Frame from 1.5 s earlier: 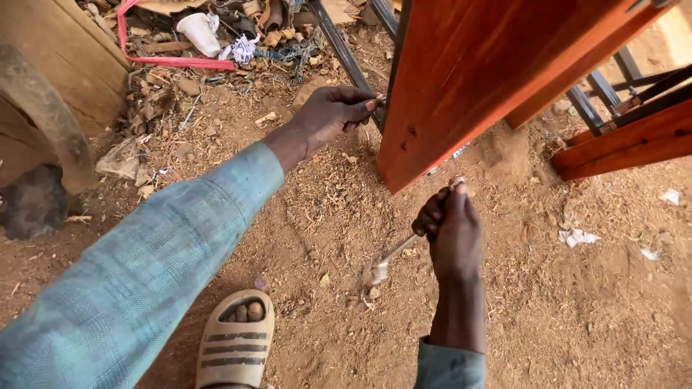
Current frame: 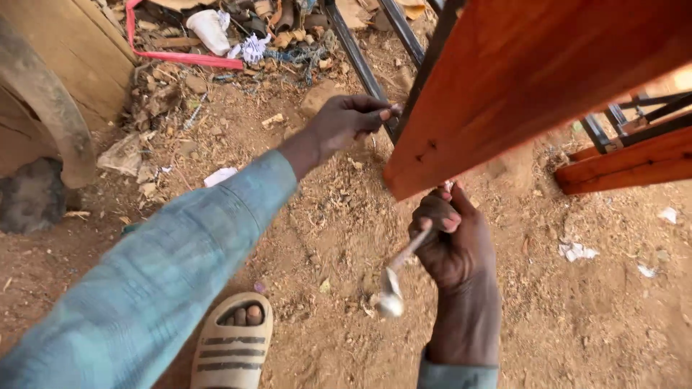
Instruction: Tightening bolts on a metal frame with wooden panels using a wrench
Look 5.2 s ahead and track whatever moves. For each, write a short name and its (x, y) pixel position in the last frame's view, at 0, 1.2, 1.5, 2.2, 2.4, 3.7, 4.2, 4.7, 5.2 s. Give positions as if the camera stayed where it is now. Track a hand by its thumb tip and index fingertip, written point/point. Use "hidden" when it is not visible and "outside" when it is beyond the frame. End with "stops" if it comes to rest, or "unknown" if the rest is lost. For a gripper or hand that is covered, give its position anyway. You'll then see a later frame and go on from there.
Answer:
silver offset ring wrench: (416, 242) (421, 219) (385, 236) (396, 233) (435, 253) (412, 221) (402, 227) (424, 262) (410, 215)
right hand: (457, 186)/(443, 200) (444, 193)/(426, 205) (456, 189)/(431, 202) (450, 188)/(422, 203) (456, 188)/(453, 202) (446, 187)/(420, 204) (447, 193)/(416, 211) (456, 187)/(450, 207) (444, 191)/(419, 202)

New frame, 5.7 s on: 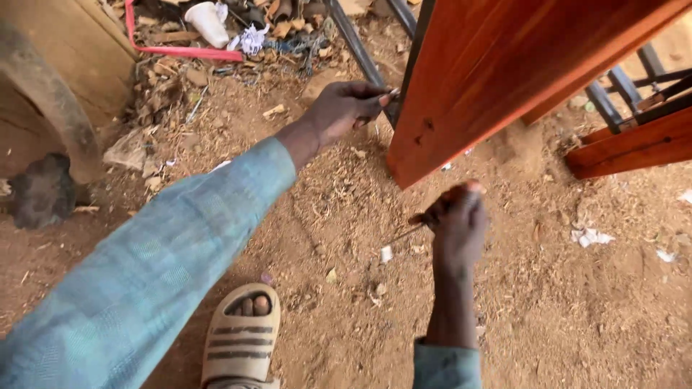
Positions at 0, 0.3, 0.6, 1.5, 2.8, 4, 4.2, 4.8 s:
silver offset ring wrench: (422, 225) (417, 206) (406, 231) (407, 222) (417, 207) (411, 222) (415, 210) (419, 223)
right hand: (474, 184)/(439, 205) (447, 175)/(426, 190) (457, 170)/(449, 186) (465, 176)/(428, 203) (445, 180)/(429, 190) (449, 182)/(425, 197) (443, 182)/(426, 193) (469, 181)/(439, 198)

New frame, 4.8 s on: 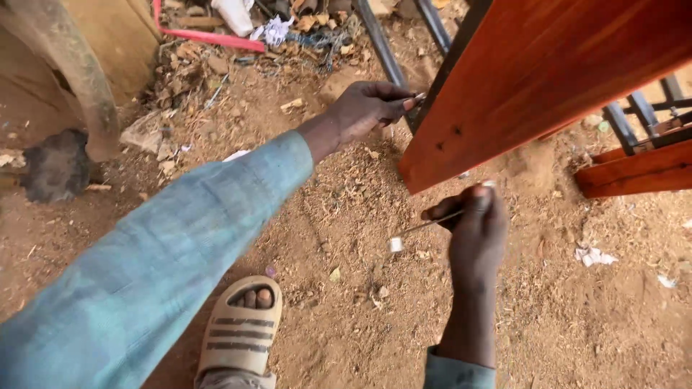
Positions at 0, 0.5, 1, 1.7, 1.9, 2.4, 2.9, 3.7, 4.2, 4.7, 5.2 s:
silver offset ring wrench: (435, 221) (444, 224) (425, 208) (420, 213) (418, 208) (424, 204) (430, 211) (435, 209) (424, 208) (428, 214) (447, 257)
right hand: (490, 184)/(457, 198) (476, 171)/(469, 181) (464, 178)/(442, 187) (449, 185)/(426, 198) (458, 182)/(432, 188) (474, 180)/(445, 182) (471, 177)/(444, 194) (479, 180)/(448, 191) (475, 175)/(446, 189) (468, 176)/(438, 195) (485, 176)/(468, 189)

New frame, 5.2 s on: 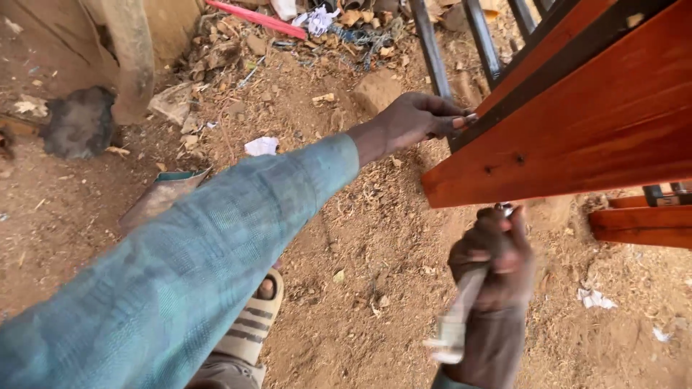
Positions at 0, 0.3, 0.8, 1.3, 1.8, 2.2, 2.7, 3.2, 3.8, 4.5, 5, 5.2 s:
silver offset ring wrench: (471, 283) (456, 235) (447, 237) (464, 251) (459, 231) (454, 263) (457, 230) (460, 236) (468, 285) (508, 298) (459, 231) (436, 234)
right hand: (525, 208)/(506, 218) (509, 211)/(476, 217) (513, 211)/(473, 216) (515, 207)/(508, 215) (507, 213)/(476, 217) (518, 209)/(507, 230) (507, 206)/(476, 214) (516, 213)/(480, 220) (532, 218)/(508, 233) (526, 214)/(519, 234) (508, 211)/(477, 211) (512, 205)/(482, 216)

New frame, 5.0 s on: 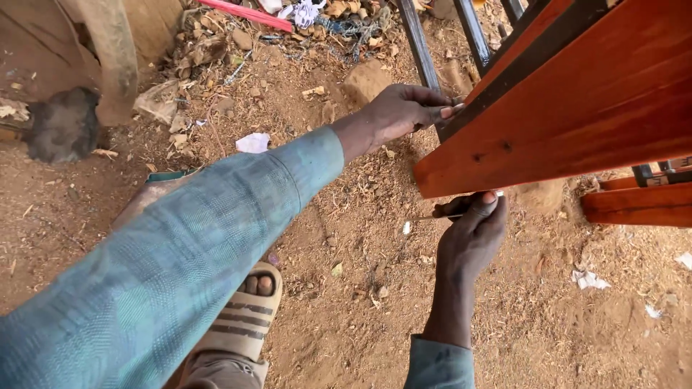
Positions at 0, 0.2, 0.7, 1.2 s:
silver offset ring wrench: (449, 217) (427, 221) (449, 222) (473, 273)
right hand: (496, 195)/(466, 196) (500, 189)/(471, 201) (497, 195)/(468, 196) (513, 192)/(501, 211)

